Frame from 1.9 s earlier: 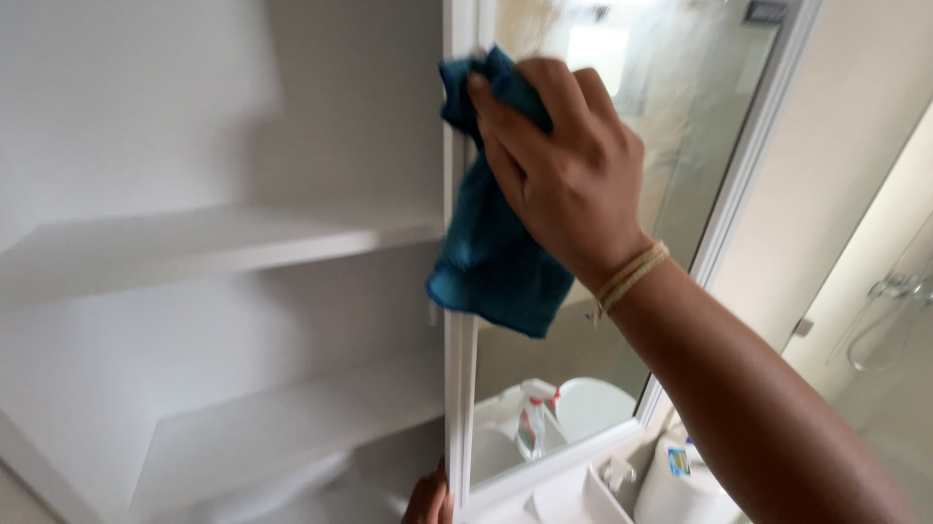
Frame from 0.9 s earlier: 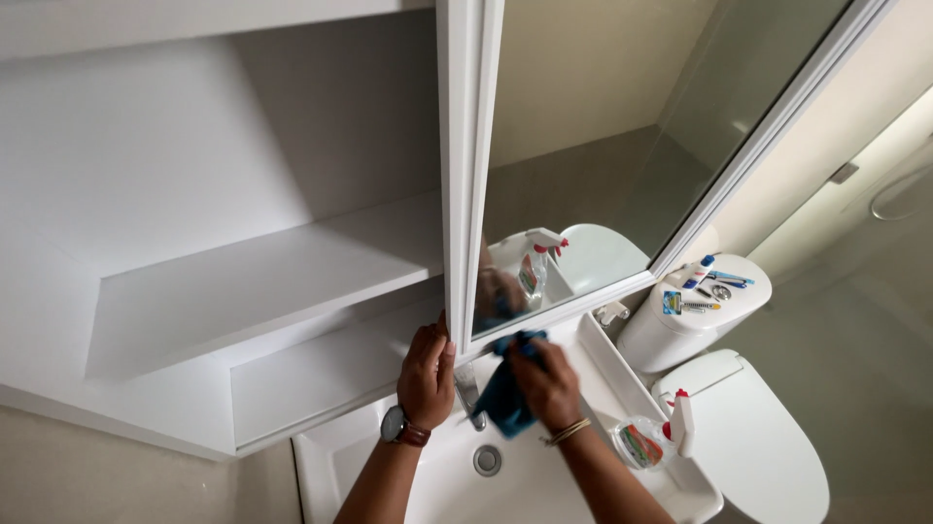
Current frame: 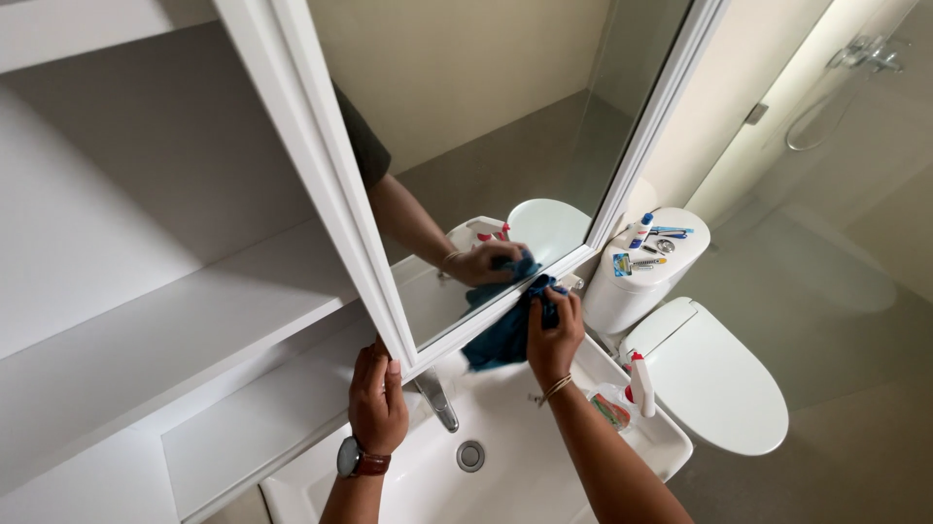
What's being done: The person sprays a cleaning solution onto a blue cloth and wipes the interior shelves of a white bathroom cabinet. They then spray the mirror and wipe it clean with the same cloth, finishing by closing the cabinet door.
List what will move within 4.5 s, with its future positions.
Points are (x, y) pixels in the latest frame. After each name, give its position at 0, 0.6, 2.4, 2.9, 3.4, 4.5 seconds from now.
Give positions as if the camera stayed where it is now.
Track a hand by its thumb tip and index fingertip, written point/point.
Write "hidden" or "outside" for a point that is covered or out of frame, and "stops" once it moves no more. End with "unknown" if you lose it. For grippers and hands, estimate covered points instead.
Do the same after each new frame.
blue cleaning cloth: (513, 329) (602, 206) outside outside outside (430, 388)
right hand: (546, 295)/(551, 288) (637, 160)/(647, 151) unknown

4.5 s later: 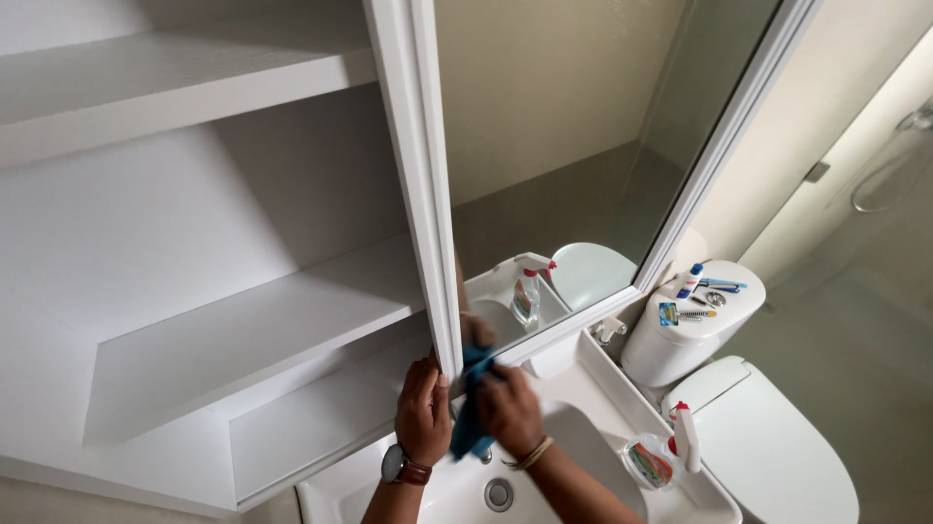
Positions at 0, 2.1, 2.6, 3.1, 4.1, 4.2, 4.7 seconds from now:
blue cleaning cloth: (472, 403) outside outside outside (732, 71) (700, 42) (641, 203)
right hand: (485, 384)/(486, 377) outside outside outside (731, 74)/(772, 19) (707, 23)/outside (619, 218)/(646, 187)

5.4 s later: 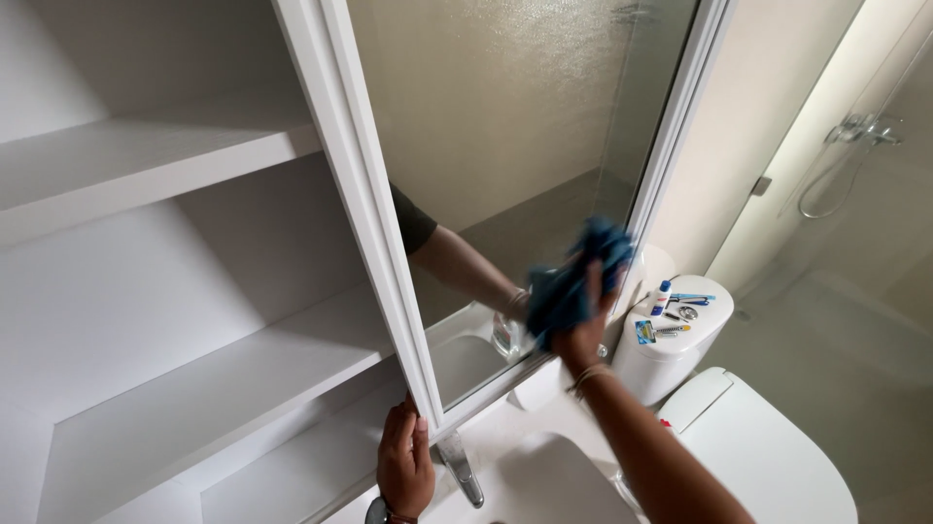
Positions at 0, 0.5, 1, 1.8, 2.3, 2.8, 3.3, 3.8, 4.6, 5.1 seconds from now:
blue cleaning cloth: (579, 285) (465, 364) (457, 350) (619, 180) outside (393, 2) outside (641, 70) (592, 159) (601, 214)
right hand: (560, 293)/(587, 266) (459, 387)/(456, 374) (458, 375)/(461, 344) (613, 190)/(641, 150) outside (384, 60)/outside outside (625, 70)/(662, 15) (597, 156)/(627, 113) (586, 232)/(609, 190)

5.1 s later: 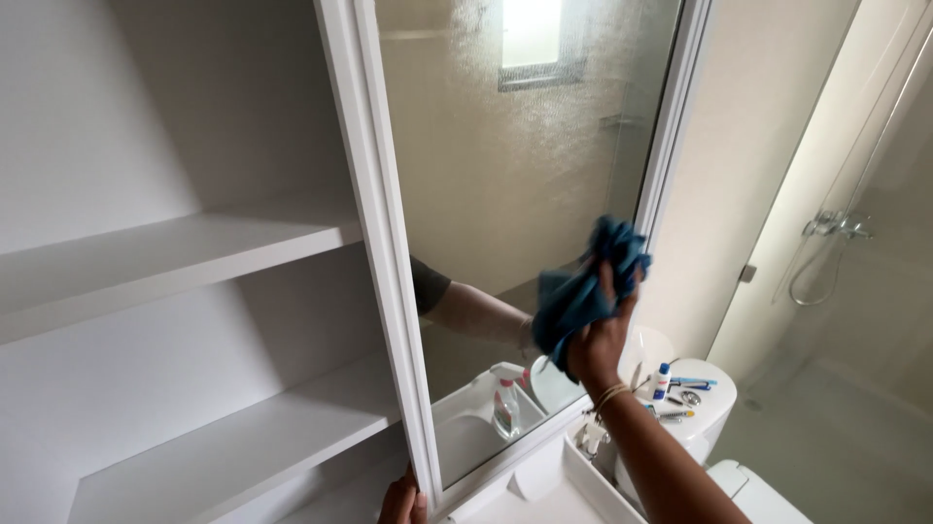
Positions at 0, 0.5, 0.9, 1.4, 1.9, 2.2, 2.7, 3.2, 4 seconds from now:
blue cleaning cloth: (590, 288) (490, 371) (526, 303) (577, 358) (508, 440) (581, 391) (463, 86) (448, 100) (447, 348)
right hand: (578, 304)/(596, 268) (486, 396)/(490, 365) (514, 326)/(535, 293) (529, 387)/(552, 351) (514, 463)/(510, 437) (584, 403)/(599, 366) (470, 92)/(474, 4) (465, 30)/outside (447, 344)/(426, 317)

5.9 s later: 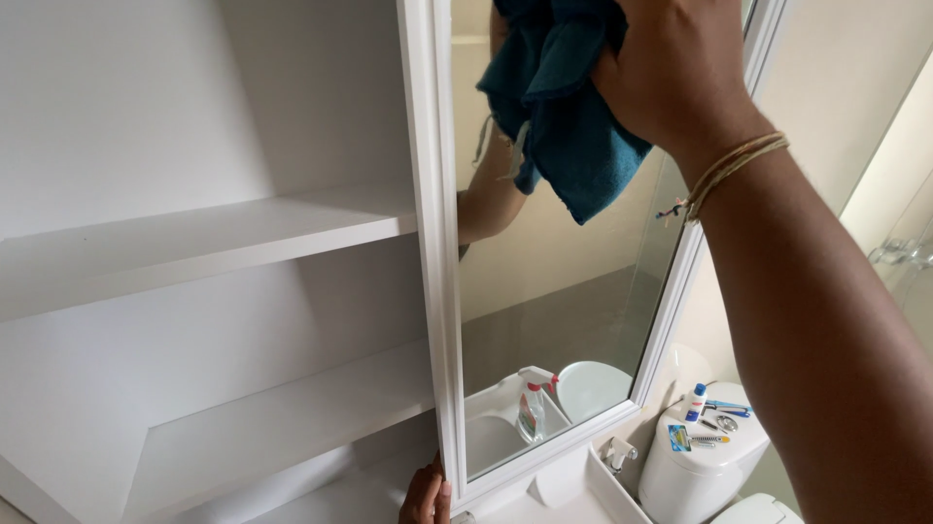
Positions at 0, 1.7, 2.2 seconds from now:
blue cleaning cloth: (576, 102) (628, 273) (637, 64)
right hand: (590, 34)/outside (677, 259)/(633, 215) (674, 21)/outside

